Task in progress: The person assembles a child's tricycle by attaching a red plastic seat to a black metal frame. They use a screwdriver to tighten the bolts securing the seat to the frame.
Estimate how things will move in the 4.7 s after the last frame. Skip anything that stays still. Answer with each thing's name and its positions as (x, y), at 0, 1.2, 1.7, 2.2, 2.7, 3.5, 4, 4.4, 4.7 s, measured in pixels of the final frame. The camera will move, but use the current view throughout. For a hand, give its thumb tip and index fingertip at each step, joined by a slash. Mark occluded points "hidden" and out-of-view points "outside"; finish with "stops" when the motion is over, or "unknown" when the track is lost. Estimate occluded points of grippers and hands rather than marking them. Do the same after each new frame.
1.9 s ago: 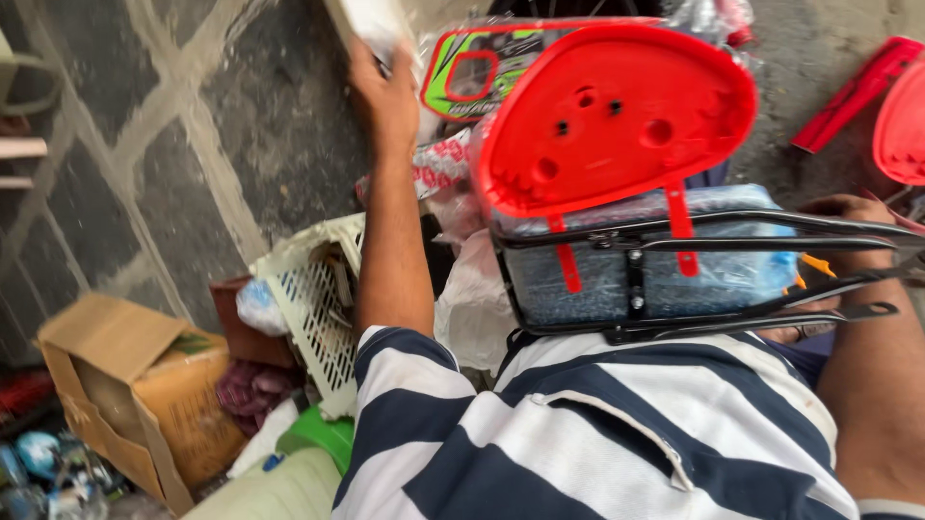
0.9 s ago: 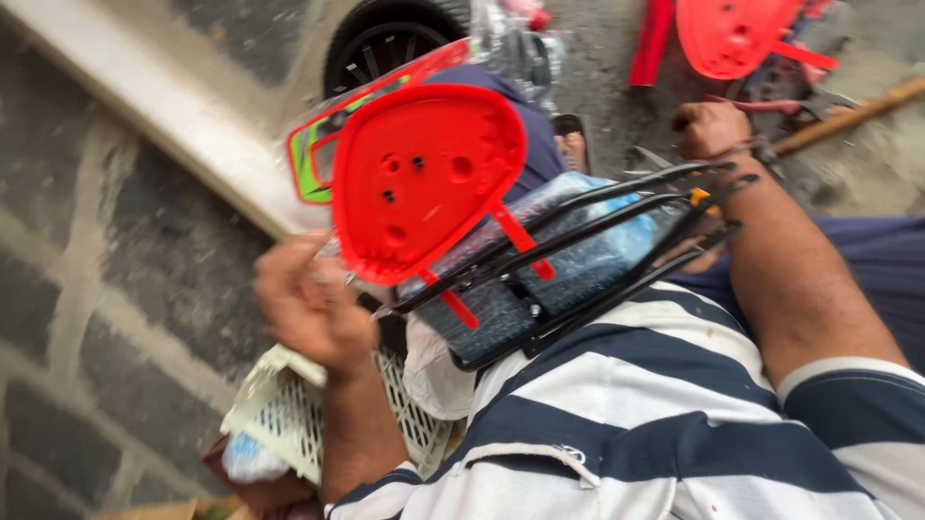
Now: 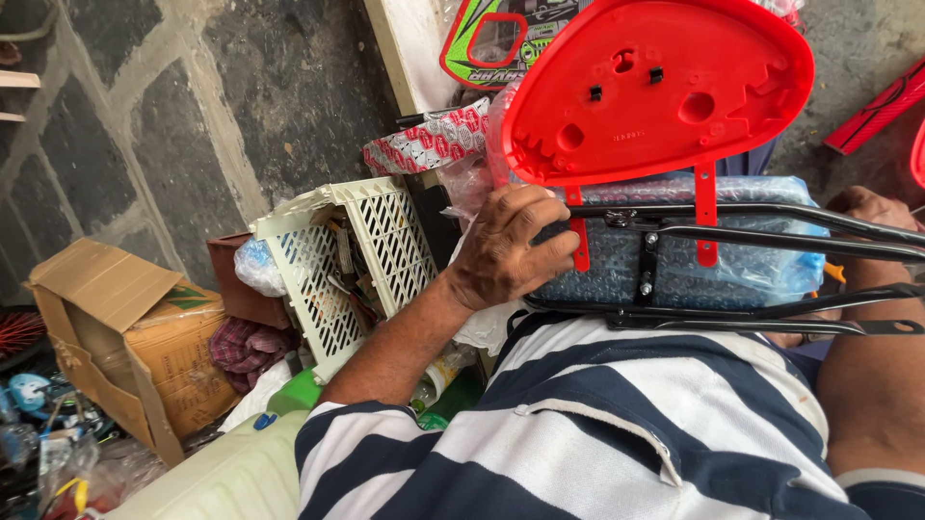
red plastic seat panel: (653, 90) (744, 95) (741, 96) (749, 99) (784, 101) (799, 117) (794, 130) (753, 121) (729, 121)
left hand: (574, 260)/(569, 242) (656, 231)/(656, 209) (654, 231)/(639, 211) (648, 155)/(601, 60) (654, 181)/(654, 141) (678, 224)/(667, 171) (672, 205)/(659, 184) (650, 200)/(662, 166) (642, 228)/(654, 177)
right hand: (828, 234)/(831, 212) (696, 237)/(679, 231) (674, 232)/(690, 224) (667, 249)/(644, 236) (705, 226)/(712, 229) (691, 214)/(707, 203) (689, 229)/(695, 217) (677, 237)/(692, 218) (670, 223)/(696, 213)

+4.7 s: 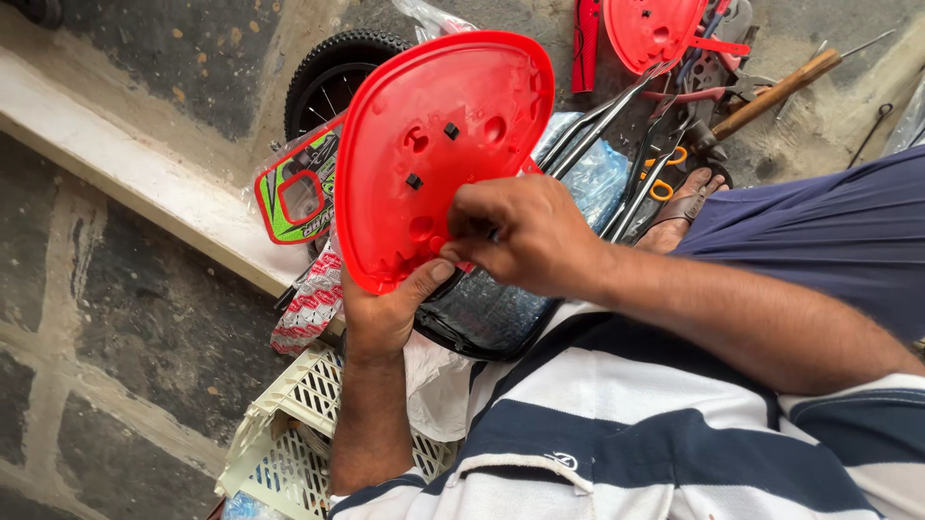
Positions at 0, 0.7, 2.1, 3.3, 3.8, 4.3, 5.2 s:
red plastic seat panel: (438, 152) (430, 158) (376, 161) (417, 159) (445, 163) (388, 154) (420, 172)
left hand: (446, 266)/(424, 225) (444, 264)/(414, 211) (405, 262)/(365, 198) (444, 261)/(401, 198) (456, 265)/(424, 199) (431, 276)/(380, 204) (442, 265)/(393, 204)
right hand: (452, 253)/(461, 234) (444, 249)/(461, 228) (718, 292)/(729, 292) (789, 178)/(803, 176) (769, 167)/(795, 158) (744, 219)/(765, 212) (777, 194)/(792, 187)

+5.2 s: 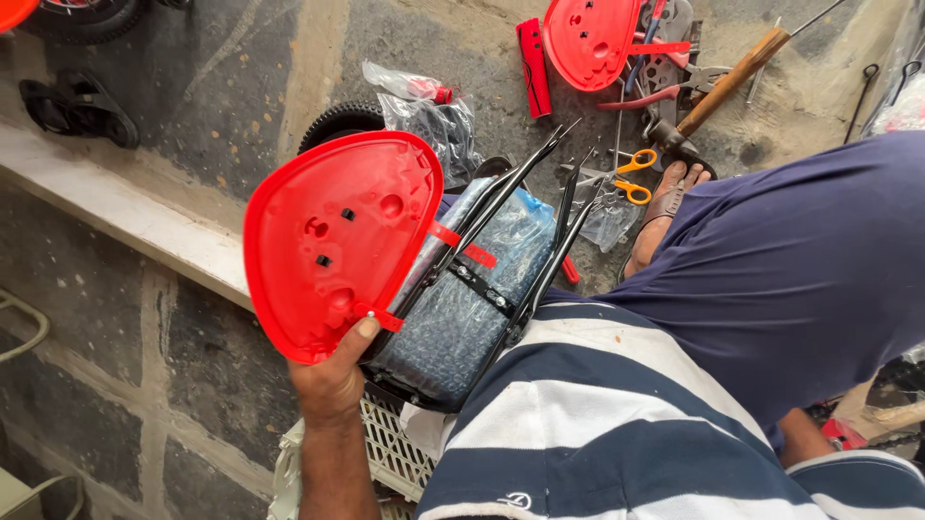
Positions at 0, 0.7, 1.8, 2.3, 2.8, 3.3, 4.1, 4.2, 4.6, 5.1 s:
red plastic seat panel: (338, 241) (411, 218) (438, 195) (447, 191) (451, 193) (454, 198) (458, 206) (457, 204) (453, 202) (465, 210)
red-handled screwdriver: hidden outside (538, 307) (542, 305) (537, 299) (551, 316) (534, 339) (534, 338) (538, 326) (542, 334)
left hand: (372, 322)/(322, 274) (421, 313)/(399, 272) (417, 308)/(398, 285) (425, 306)/(403, 290) (422, 308)/(401, 297) (424, 313)/(402, 303) (429, 321)/(407, 311) stops
right hand: (761, 168)/(779, 157) outside (548, 323)/(540, 284) (549, 318)/(549, 287) (560, 319)/(540, 284) (567, 331)/(550, 296) (565, 371)/(523, 353) (566, 371)/(525, 354) (558, 358)/(535, 331) (538, 348)/(532, 312)

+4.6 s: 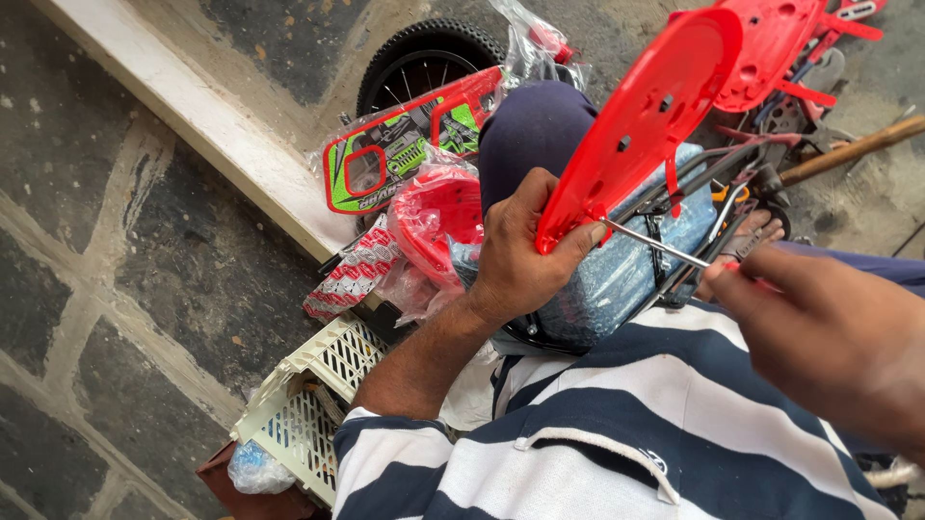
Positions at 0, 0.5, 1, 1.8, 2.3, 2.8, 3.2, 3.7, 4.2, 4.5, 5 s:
red plastic seat panel: (640, 127) (654, 138) (648, 111) (598, 106) (597, 92) (597, 92) (597, 92) (597, 92) (597, 92) (597, 92) (585, 98)
red-handled screwdriver: (720, 269) (730, 276) (729, 245) (689, 200) (607, 210) (590, 188) (607, 165) (588, 173) (589, 173) (590, 172) (620, 134)
left hand: (601, 225)/(574, 210) (609, 227)/(578, 213) (622, 209)/(589, 195) (567, 203)/(554, 163) (572, 242)/(585, 197) (530, 191)/(529, 169) (426, 105)/(419, 78) (500, 118)/(508, 107) (556, 159)/(551, 148) (574, 152)/(568, 159) (556, 183)/(530, 160)
right hand: (729, 306)/(714, 272) (730, 286)/(716, 254) (742, 292)/(743, 245) (685, 237)/(685, 191) (583, 225)/(584, 182) (587, 218)/(587, 179) (601, 188)/(598, 153) (583, 195)/(588, 156) (586, 196)/(588, 157) (585, 202)/(588, 162) (631, 157)/(615, 127)

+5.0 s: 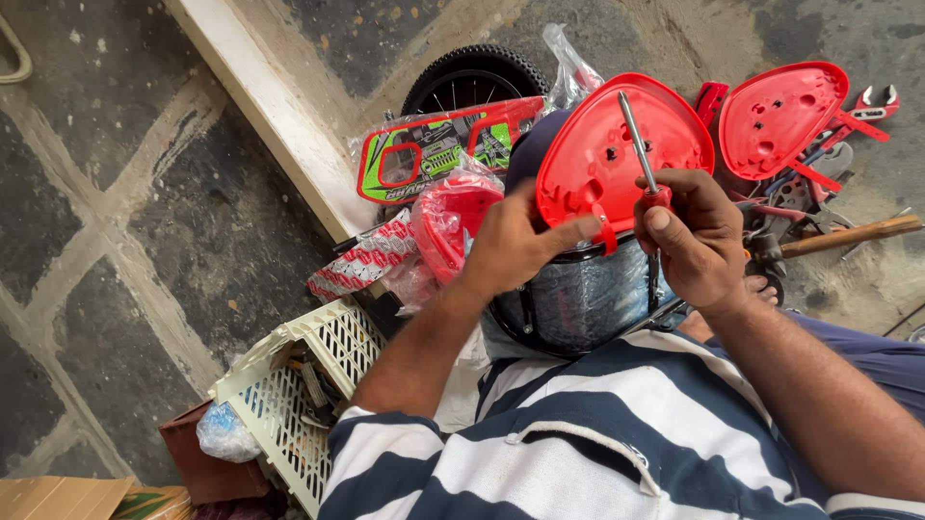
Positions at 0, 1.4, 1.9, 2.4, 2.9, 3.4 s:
red plastic seat panel: (624, 156) (679, 149) (681, 150) (692, 154) (694, 166) (695, 174)
red-handled screwdriver: (653, 192) (750, 262) (757, 273) (772, 293) (766, 315) (762, 319)
left hand: (589, 221)/(567, 197) (610, 212)/(620, 194) (611, 212)/(620, 195) (617, 218)/(625, 194) (628, 224)/(633, 210) (629, 228)/(634, 207)
right hand: (659, 214)/(650, 185) (775, 295)/(751, 261) (784, 309)/(756, 273) (786, 319)/(778, 278) (780, 347)/(779, 309) (761, 354)/(763, 338)

